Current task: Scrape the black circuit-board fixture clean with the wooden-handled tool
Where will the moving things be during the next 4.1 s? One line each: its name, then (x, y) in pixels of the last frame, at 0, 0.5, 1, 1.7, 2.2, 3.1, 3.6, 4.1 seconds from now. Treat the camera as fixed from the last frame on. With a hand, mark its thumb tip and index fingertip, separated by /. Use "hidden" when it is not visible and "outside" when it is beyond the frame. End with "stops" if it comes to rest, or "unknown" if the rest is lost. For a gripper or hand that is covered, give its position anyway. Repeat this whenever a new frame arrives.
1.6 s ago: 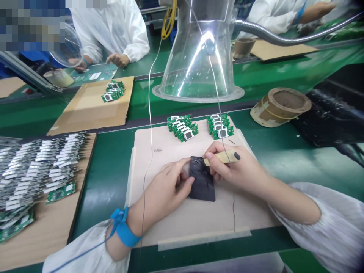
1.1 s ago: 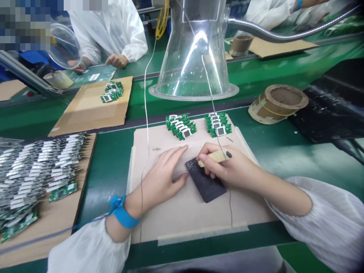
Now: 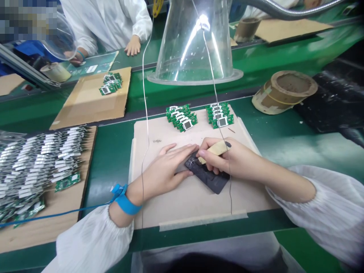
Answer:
wooden-handled scraper blade: (213, 151) (212, 149) (210, 146) (210, 146) (210, 146) (209, 145) (206, 143) (210, 145)
right hand: (198, 153)/(209, 167) (197, 154)/(209, 165) (196, 153)/(206, 158) stops

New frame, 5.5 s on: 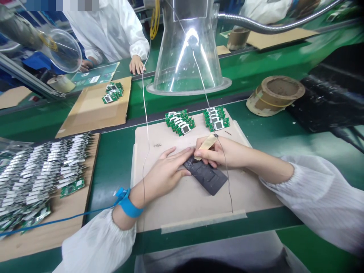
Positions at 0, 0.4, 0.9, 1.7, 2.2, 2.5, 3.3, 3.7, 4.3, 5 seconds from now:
black circuit-board fixture: (205, 174) (206, 174) (206, 174) (206, 174) (206, 174) (205, 174) (199, 168) (198, 168) (209, 194) (221, 215)
wooden-handled scraper blade: (205, 146) (206, 145) (207, 147) (207, 147) (206, 147) (207, 146) (215, 140) (213, 136) (253, 182) (260, 229)
left hand: (190, 172)/(198, 151) (192, 172)/(197, 149) (197, 178)/(190, 162) (197, 177)/(190, 162) (198, 176)/(191, 162) (196, 176)/(193, 158) (187, 173)/(185, 162) (200, 181)/(193, 160) (209, 209)/(222, 176) (219, 231)/(233, 202)
right hand: (195, 157)/(202, 159) (196, 155)/(207, 161) (194, 154)/(208, 164) (194, 155)/(209, 164) (193, 154)/(204, 161) (194, 153)/(207, 161) (209, 142)/(199, 138) (211, 139)/(215, 147) (251, 181)/(262, 196) (256, 226)/(272, 254)

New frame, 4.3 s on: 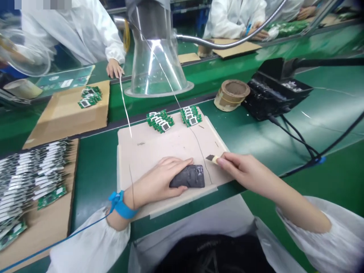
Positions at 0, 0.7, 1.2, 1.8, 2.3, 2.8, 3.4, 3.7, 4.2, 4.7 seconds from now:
black circuit-board fixture: (187, 177) (197, 190) (196, 190) (196, 189) (196, 190) (195, 189) (195, 189) (193, 189) (186, 183) (185, 184)
wooden-handled scraper blade: (219, 162) (226, 196) (220, 203) (226, 192) (225, 195) (226, 196) (226, 193) (225, 196) (216, 189) (205, 187)
left hand: (188, 189)/(196, 160) (196, 203)/(205, 179) stops
right hand: (217, 160)/(226, 171) (222, 193)/(235, 212) (217, 196)/(234, 214) (221, 192)/(236, 207) (221, 193)/(236, 207) (221, 192)/(236, 206) (222, 192)/(236, 204) (221, 193)/(236, 206) (216, 190)/(225, 201) (204, 185)/(205, 190)

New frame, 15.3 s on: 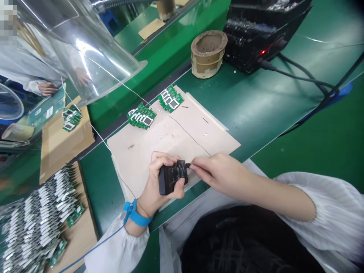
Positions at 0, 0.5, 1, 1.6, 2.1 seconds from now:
black circuit-board fixture: (173, 177) (169, 176) (166, 172) (169, 176) (169, 176)
left hand: (184, 180)/(171, 163) (179, 180)/(166, 163) (175, 176)/(163, 157) (181, 181)/(170, 161) (180, 181)/(171, 160)
right hand: (194, 167)/(203, 175) (193, 168)/(203, 177) (194, 169)/(199, 175) (193, 169)/(199, 174) (191, 170)/(197, 180)

